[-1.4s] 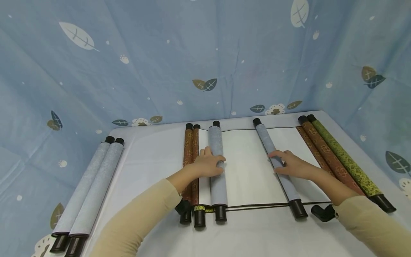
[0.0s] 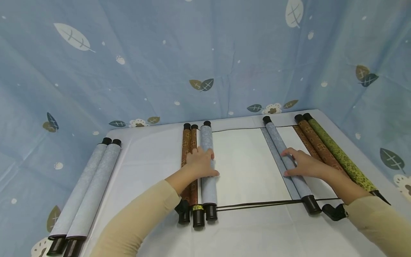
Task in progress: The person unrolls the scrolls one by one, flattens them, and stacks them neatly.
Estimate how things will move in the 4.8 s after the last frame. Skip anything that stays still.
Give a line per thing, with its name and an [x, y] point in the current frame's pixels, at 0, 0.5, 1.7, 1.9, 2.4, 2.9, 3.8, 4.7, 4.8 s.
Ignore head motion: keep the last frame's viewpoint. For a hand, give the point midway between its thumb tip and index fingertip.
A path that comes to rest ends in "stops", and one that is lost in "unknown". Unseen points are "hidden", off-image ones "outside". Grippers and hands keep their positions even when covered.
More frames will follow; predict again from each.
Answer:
light blue scroll: [247, 164] [250, 164] [271, 162] [271, 163] [270, 161] [267, 163] [265, 162] stops
left hand: [214, 168] [213, 163] [234, 160] [235, 160] [232, 162] [224, 161] [218, 165] [215, 168] [214, 167]
right hand: [282, 165] [290, 161] [314, 163] stops

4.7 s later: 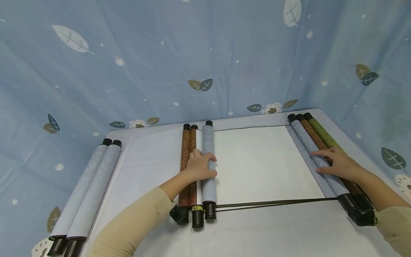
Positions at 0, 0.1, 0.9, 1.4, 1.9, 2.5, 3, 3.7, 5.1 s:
light blue scroll: [261, 163] [261, 162] [258, 162] [257, 161] [252, 161] [248, 161] [246, 161] [241, 161] [239, 161]
left hand: [214, 168] [213, 167] [209, 164] [208, 166] [197, 160] [184, 156] [175, 157] [168, 163] [150, 159]
right hand: [314, 163] [314, 163] [315, 163] [316, 162] [315, 162] [315, 162] [315, 162] [310, 160] [310, 148]

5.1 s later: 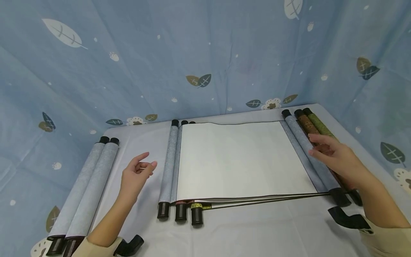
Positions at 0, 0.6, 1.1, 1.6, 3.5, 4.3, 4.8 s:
light blue scroll: [89, 187] [89, 187] [89, 187] [89, 187] [89, 187] [87, 188] [98, 187]
left hand: [149, 158] [118, 164] [99, 178] [77, 188] [47, 201] [68, 197] [82, 200]
right hand: [311, 144] [283, 145] [259, 142] [233, 146] [149, 166] [114, 196] [107, 201]

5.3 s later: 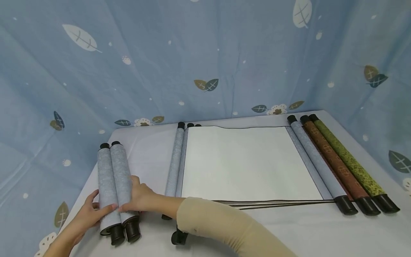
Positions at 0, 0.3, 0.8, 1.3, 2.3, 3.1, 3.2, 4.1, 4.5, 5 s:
light blue scroll: [115, 186] [116, 185] [119, 184] [124, 183] [125, 173] [144, 165] [146, 163] [181, 153] [193, 150] [211, 145]
left hand: [100, 197] [103, 194] [106, 192] [116, 191] [116, 185] [136, 178] [139, 177] [175, 165] [186, 160] [206, 155]
right hand: [120, 194] [122, 196] [120, 193] [125, 193] [129, 185] [142, 179] [145, 178] [183, 166] [195, 162] [214, 158]

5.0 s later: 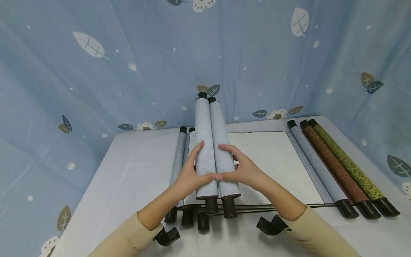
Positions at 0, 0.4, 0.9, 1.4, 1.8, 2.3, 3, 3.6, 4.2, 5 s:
light blue scroll: [213, 147] [224, 146] [228, 150] [229, 158] [232, 162] [233, 165] stops
left hand: [208, 157] [220, 155] [225, 156] [226, 161] [230, 166] [232, 170] [234, 179] [238, 188] [230, 185] [223, 185]
right hand: [216, 161] [228, 160] [233, 161] [233, 167] [235, 170] [237, 174] [238, 176] [240, 180] [242, 183] [248, 186]

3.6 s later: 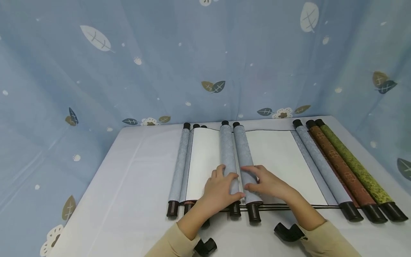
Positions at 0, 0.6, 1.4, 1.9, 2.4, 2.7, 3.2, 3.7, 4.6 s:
left hand: [240, 186] [232, 183] [225, 183] [227, 182] [223, 180] [224, 179] [222, 179] [219, 178] [219, 184]
right hand: [243, 178] [244, 181] [250, 185] [252, 185] [256, 185] [260, 184] [264, 182] [265, 184] [268, 185]

